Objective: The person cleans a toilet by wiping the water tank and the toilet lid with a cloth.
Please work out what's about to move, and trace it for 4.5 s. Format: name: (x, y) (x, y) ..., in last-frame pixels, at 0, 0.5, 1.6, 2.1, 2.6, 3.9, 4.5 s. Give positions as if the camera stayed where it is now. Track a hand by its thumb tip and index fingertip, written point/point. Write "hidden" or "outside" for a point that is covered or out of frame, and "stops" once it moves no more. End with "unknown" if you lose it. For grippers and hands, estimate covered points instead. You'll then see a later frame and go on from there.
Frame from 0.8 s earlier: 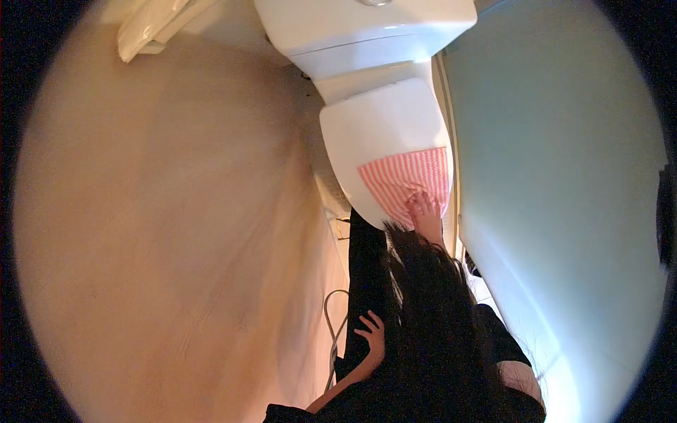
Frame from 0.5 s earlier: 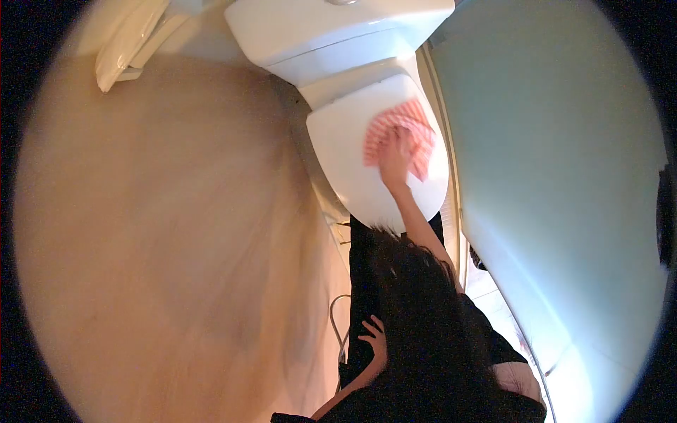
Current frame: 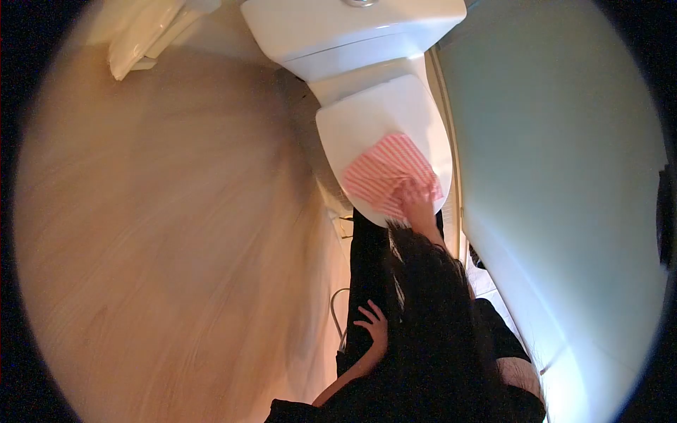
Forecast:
pink and white striped cloth: (391, 176) (377, 133) (424, 181) (427, 168) (400, 185) (372, 115) (400, 168)
left hand: (373, 314)/(369, 302) (366, 317)/(366, 304) (369, 310)/(372, 295) (370, 315)/(374, 299) (380, 312)/(382, 295) (401, 310)/(396, 299) (385, 311)/(382, 300)
right hand: (400, 200)/(397, 185) (361, 154)/(362, 140) (414, 198)/(421, 184) (407, 184)/(419, 172) (377, 206)/(394, 189) (353, 127)/(361, 104) (400, 176)/(396, 164)

